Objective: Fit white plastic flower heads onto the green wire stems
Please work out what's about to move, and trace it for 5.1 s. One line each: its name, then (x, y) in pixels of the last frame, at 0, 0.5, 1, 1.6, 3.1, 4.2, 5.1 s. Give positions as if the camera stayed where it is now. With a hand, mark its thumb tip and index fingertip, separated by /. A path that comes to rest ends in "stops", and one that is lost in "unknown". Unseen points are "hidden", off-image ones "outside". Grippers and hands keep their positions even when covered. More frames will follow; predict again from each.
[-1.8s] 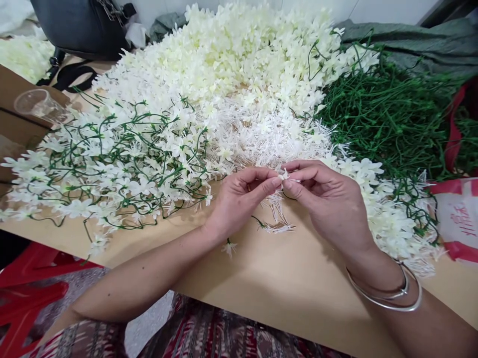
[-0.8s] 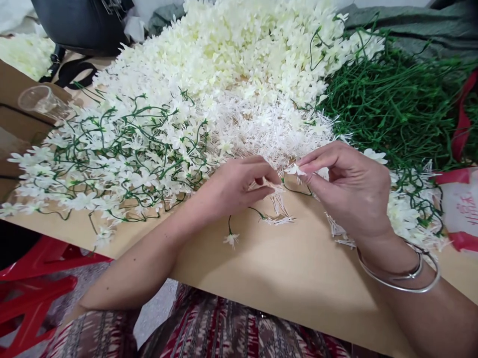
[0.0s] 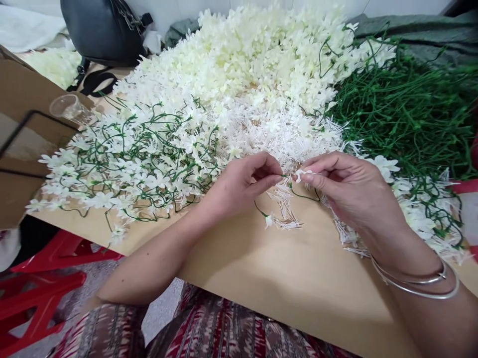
green wire stem: (260, 202) (271, 199) (273, 199) (273, 201) (271, 202) hidden hidden
white plastic flower head: (301, 175) (305, 176) (301, 178) (290, 178) (293, 179) hidden hidden
green wire stem: (305, 196) (305, 196) (305, 196) (305, 196) (305, 196) (305, 196) (294, 185)
left hand: (282, 179)/(276, 182) (295, 178)/(288, 179) (304, 180)/(288, 183) (293, 178)/(281, 183) (294, 179)/(283, 185) unknown
right hand: (296, 176)/(307, 176) (301, 179)/(309, 175) (296, 179)/(304, 177) (283, 181)/(290, 181) (286, 180)/(296, 179) (326, 163)/(331, 167) (295, 180)/(297, 189)

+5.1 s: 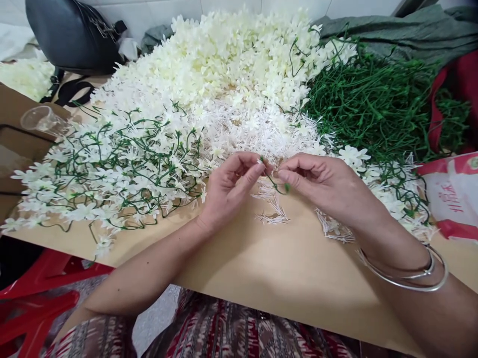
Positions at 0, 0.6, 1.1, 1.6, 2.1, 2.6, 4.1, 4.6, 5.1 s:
green wire stem: (273, 181) (262, 191) (258, 190) (259, 193) (256, 193) (259, 206) stops
white plastic flower head: hidden hidden hidden hidden hidden hidden (276, 152) (283, 160) (288, 156)
left hand: (268, 167)/(265, 170) (275, 172)/(268, 173) (270, 172)/(265, 173) (274, 176)/(268, 176) (273, 172)/(263, 177) (275, 182)/(270, 186) (275, 151)/(268, 152) (281, 164)/(280, 163) (286, 164)/(282, 162)
right hand: (273, 176)/(277, 185) (278, 172)/(283, 179) (283, 167)/(283, 162) (284, 162)/(296, 163) (277, 171)/(279, 177) (290, 160)/(292, 163) (284, 162)/(289, 170) (280, 165)/(289, 171) (281, 161)/(293, 153)

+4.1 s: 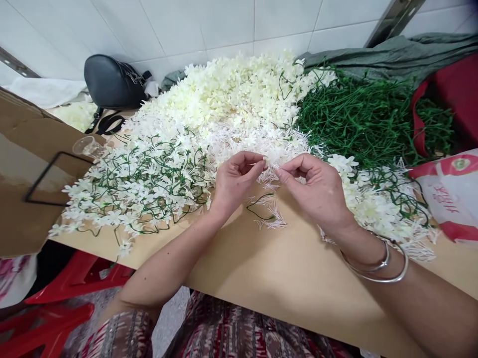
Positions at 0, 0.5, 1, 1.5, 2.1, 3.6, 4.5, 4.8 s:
white plastic flower head: (269, 163) (276, 168) (279, 166) (278, 161) (280, 173) (266, 182) stops
left hand: (268, 162)/(263, 163) (274, 172)/(273, 172) (277, 172)/(274, 171) (271, 167)/(272, 164) (268, 191)/(271, 192) (269, 185)/(265, 193) stops
right hand: (277, 171)/(281, 177) (274, 174)/(282, 179) (273, 170)/(284, 163) (281, 165)/(291, 167) (275, 174)/(284, 169) (264, 184)/(271, 184) stops

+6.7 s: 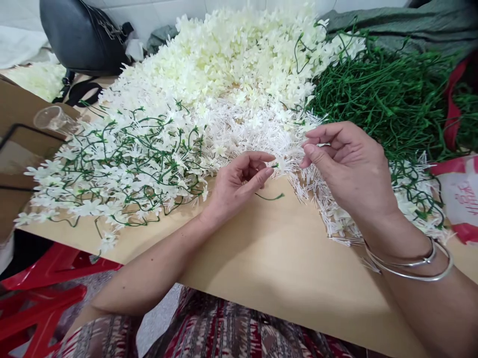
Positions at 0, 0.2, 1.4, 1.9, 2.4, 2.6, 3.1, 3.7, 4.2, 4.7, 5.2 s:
green wire stem: (263, 193) (254, 168) (260, 208) (269, 216) (269, 216) (269, 216) (269, 216) (269, 216) (277, 221) (273, 203) (272, 206)
white plastic flower head: hidden hidden (278, 229) (287, 238) (287, 238) (287, 238) (287, 238) (287, 238) (289, 238) (299, 210) (297, 213)
white plastic flower head: hidden hidden hidden hidden (288, 105) (290, 150) (289, 180) (296, 185) (310, 173) (296, 181) (290, 186)
left hand: (278, 170)/(273, 165) (261, 154)/(245, 157) (279, 180)/(284, 182) (276, 146)/(284, 139) (282, 105)/(290, 105) (281, 144)/(281, 142) (292, 181)/(290, 176) (294, 198)/(303, 187) (287, 205)/(291, 207) (279, 182)/(284, 182) (279, 186)/(282, 187)
right hand: (301, 148)/(307, 141) (290, 161)/(291, 161) (312, 143)/(314, 132) (364, 108)/(378, 110) (333, 133)/(340, 132) (313, 151)/(321, 148) (297, 183)/(294, 185) (293, 186)/(299, 180) (303, 170)/(313, 174) (290, 181)/(295, 182) (284, 187)/(289, 186)

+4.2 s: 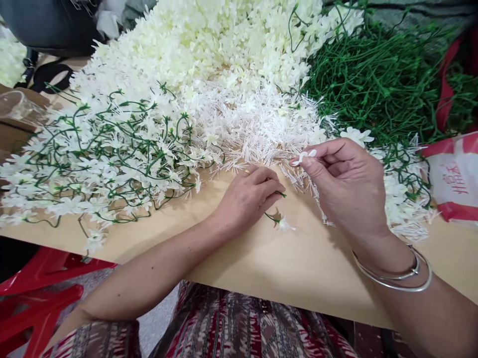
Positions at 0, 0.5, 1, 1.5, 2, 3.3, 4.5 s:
green wire stem: (272, 210) (267, 191) (267, 195) (264, 200) (271, 193) hidden hidden
white plastic flower head: (284, 226) (294, 197) (292, 200) (286, 205) (289, 196) hidden hidden
white plastic flower head: (305, 158) (290, 167) (284, 173) (277, 178) (285, 171) hidden hidden
left hand: (281, 193)/(285, 195) (273, 169)/(278, 169) (273, 174)/(276, 175) (272, 178)/(272, 184) (276, 178)/(277, 177) (169, 131)/(69, 33) (308, 117)/(309, 121)
right hand: (297, 156)/(308, 160) (284, 167)/(289, 169) (278, 174)/(283, 174) (272, 179)/(278, 181) (278, 173)/(283, 174) (275, 180)/(277, 184) (276, 170)/(266, 178)

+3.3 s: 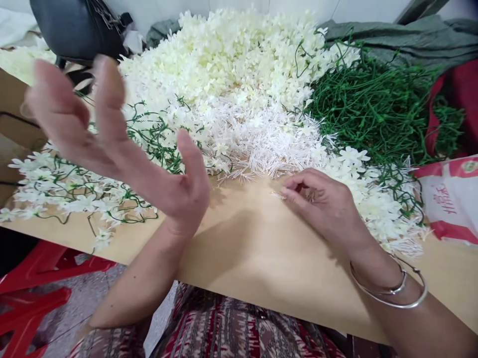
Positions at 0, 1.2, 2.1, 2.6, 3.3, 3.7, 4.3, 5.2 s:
white plastic flower head: hidden (323, 132) (268, 167) (271, 175) (270, 175) (277, 183) (279, 184) (290, 176)
left hand: (195, 141)/(144, 71) (313, 134)/(313, 138) (270, 174)/(264, 165) (272, 175)/(272, 171) (275, 178)/(268, 167) (284, 192)/(285, 180) (278, 201)/(292, 173) (274, 184)/(271, 158)
right hand: (280, 190)/(282, 193) (282, 180)/(272, 187) (287, 181)/(293, 170) (291, 177)/(297, 175) (286, 183)/(295, 183) (286, 185)/(292, 188) (286, 182)/(293, 181) (294, 174)/(293, 178)

